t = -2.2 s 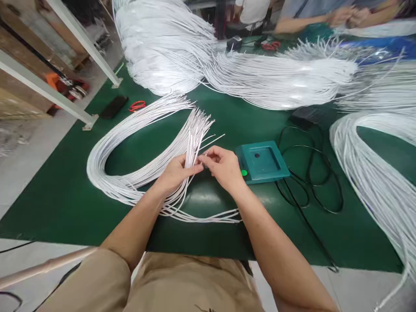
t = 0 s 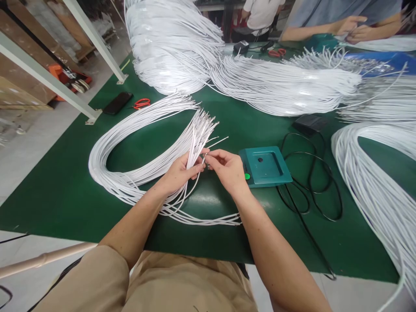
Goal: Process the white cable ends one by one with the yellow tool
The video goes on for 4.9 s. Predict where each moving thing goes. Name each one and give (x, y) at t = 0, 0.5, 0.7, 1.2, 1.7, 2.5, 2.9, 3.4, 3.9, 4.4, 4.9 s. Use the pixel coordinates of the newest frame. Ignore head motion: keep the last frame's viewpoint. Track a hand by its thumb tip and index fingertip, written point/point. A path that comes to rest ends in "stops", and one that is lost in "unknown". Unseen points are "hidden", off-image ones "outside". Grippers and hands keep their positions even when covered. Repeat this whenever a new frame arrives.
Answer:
left hand: (205, 165)/(207, 150) (208, 168)/(207, 155) (209, 171)/(208, 159) (208, 174)/(208, 162) (206, 171)/(205, 159) (207, 178)/(203, 173) (206, 167)/(195, 165) (206, 167)/(198, 165) (206, 166)/(203, 157) (205, 164)/(204, 153) (207, 167)/(206, 158)
right hand: (205, 155)/(205, 158) (225, 163)/(224, 163) (227, 165)/(224, 167) (225, 163)/(222, 163) (234, 155)/(235, 145) (216, 147)/(218, 154) (200, 158)/(203, 162) (208, 150)/(210, 162) (207, 153)/(210, 164) (205, 157)/(206, 163) (224, 164)/(221, 162)

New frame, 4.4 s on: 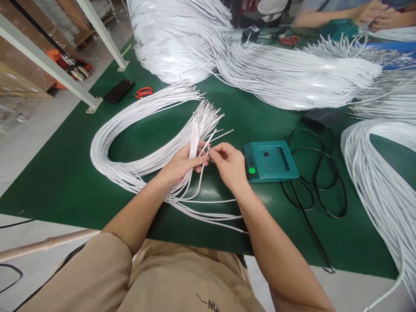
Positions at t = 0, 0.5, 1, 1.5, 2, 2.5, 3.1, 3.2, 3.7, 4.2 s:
left hand: (210, 157)/(209, 146) (211, 160)/(210, 150) (211, 164)/(210, 156) (210, 163)/(209, 155) (203, 151)/(204, 147) (207, 153)/(210, 148) (210, 156)/(202, 153) (209, 155)/(201, 152) (211, 159)/(204, 159) (209, 157)/(202, 155)
right hand: (210, 149)/(210, 155) (228, 158)/(225, 156) (228, 157)/(224, 159) (242, 147)/(245, 134) (191, 195)/(198, 202) (218, 143)/(220, 148) (208, 147)/(210, 152) (209, 148)/(211, 153) (212, 142)/(215, 157) (212, 142)/(212, 155)

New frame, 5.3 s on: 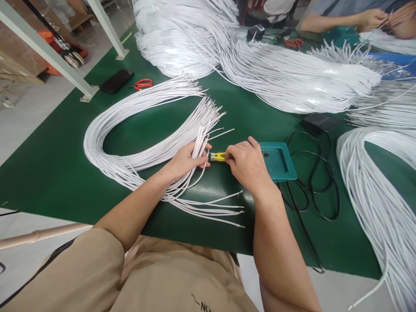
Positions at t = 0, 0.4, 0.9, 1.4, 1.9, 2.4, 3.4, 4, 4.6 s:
left hand: (210, 158)/(211, 148) (212, 163)/(212, 152) (209, 159)/(208, 149) (206, 152)/(207, 145) (213, 158)/(204, 153) (212, 158)/(204, 152) (210, 155)/(208, 145) (208, 155)/(212, 144) (215, 162)/(214, 150)
right hand: (232, 156)/(227, 160) (235, 155)/(228, 160) (240, 145)/(242, 137) (193, 187)/(197, 195) (211, 147)/(210, 151) (212, 145)/(211, 148) (216, 140)/(211, 147) (213, 150)/(210, 153) (228, 160)/(225, 155)

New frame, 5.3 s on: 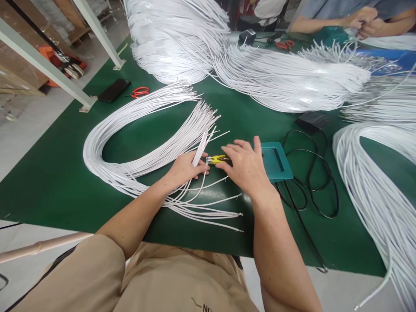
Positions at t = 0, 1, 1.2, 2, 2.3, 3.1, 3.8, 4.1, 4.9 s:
left hand: (211, 168)/(209, 156) (205, 163)/(203, 154) (207, 167)/(199, 162) (208, 162)/(196, 161) (206, 159)/(199, 154) (208, 162)/(207, 151) (210, 166)/(209, 156) (206, 163)/(205, 151) (206, 165)/(206, 157)
right hand: (224, 158)/(223, 149) (209, 154)/(206, 163) (204, 152)/(207, 156) (207, 143)/(206, 156) (209, 145)/(207, 154) (225, 159)/(223, 159) (234, 149)/(236, 142) (236, 147)/(237, 140) (213, 146)/(216, 152)

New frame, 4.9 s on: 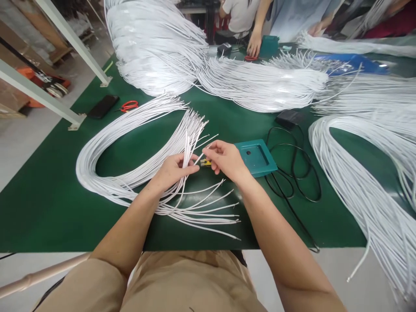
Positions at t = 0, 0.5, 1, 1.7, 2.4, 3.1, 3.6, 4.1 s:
left hand: (199, 167)/(198, 160) (200, 165)/(189, 165) (200, 161)/(187, 162) (201, 163)/(195, 158) (198, 162)/(199, 152) (201, 168)/(198, 157) (200, 168)/(198, 159) (195, 163)/(195, 157)
right hand: (203, 149)/(206, 154) (199, 150)/(201, 152) (201, 151)/(198, 155) (203, 149)/(201, 157) (201, 156)/(199, 162) (218, 159)/(214, 162) (228, 150)/(230, 139) (192, 200)/(190, 201)

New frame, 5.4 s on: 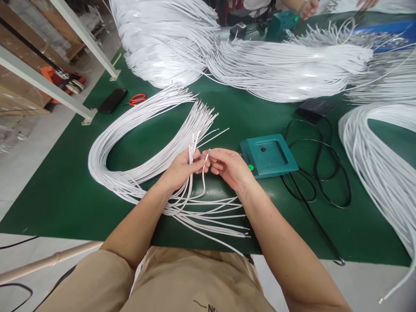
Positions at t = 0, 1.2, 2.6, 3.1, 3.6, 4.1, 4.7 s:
left hand: (210, 161)/(195, 161) (211, 162)/(199, 161) (204, 157)/(204, 151) (209, 162)/(207, 152) (211, 167)/(208, 156) (207, 164)/(204, 152) (206, 160)/(208, 156)
right hand: (210, 151)/(212, 160) (209, 146)/(213, 160) (207, 157)/(206, 162) (229, 157)/(223, 155) (228, 156)/(222, 156) (222, 155)/(218, 148) (207, 165)/(209, 174)

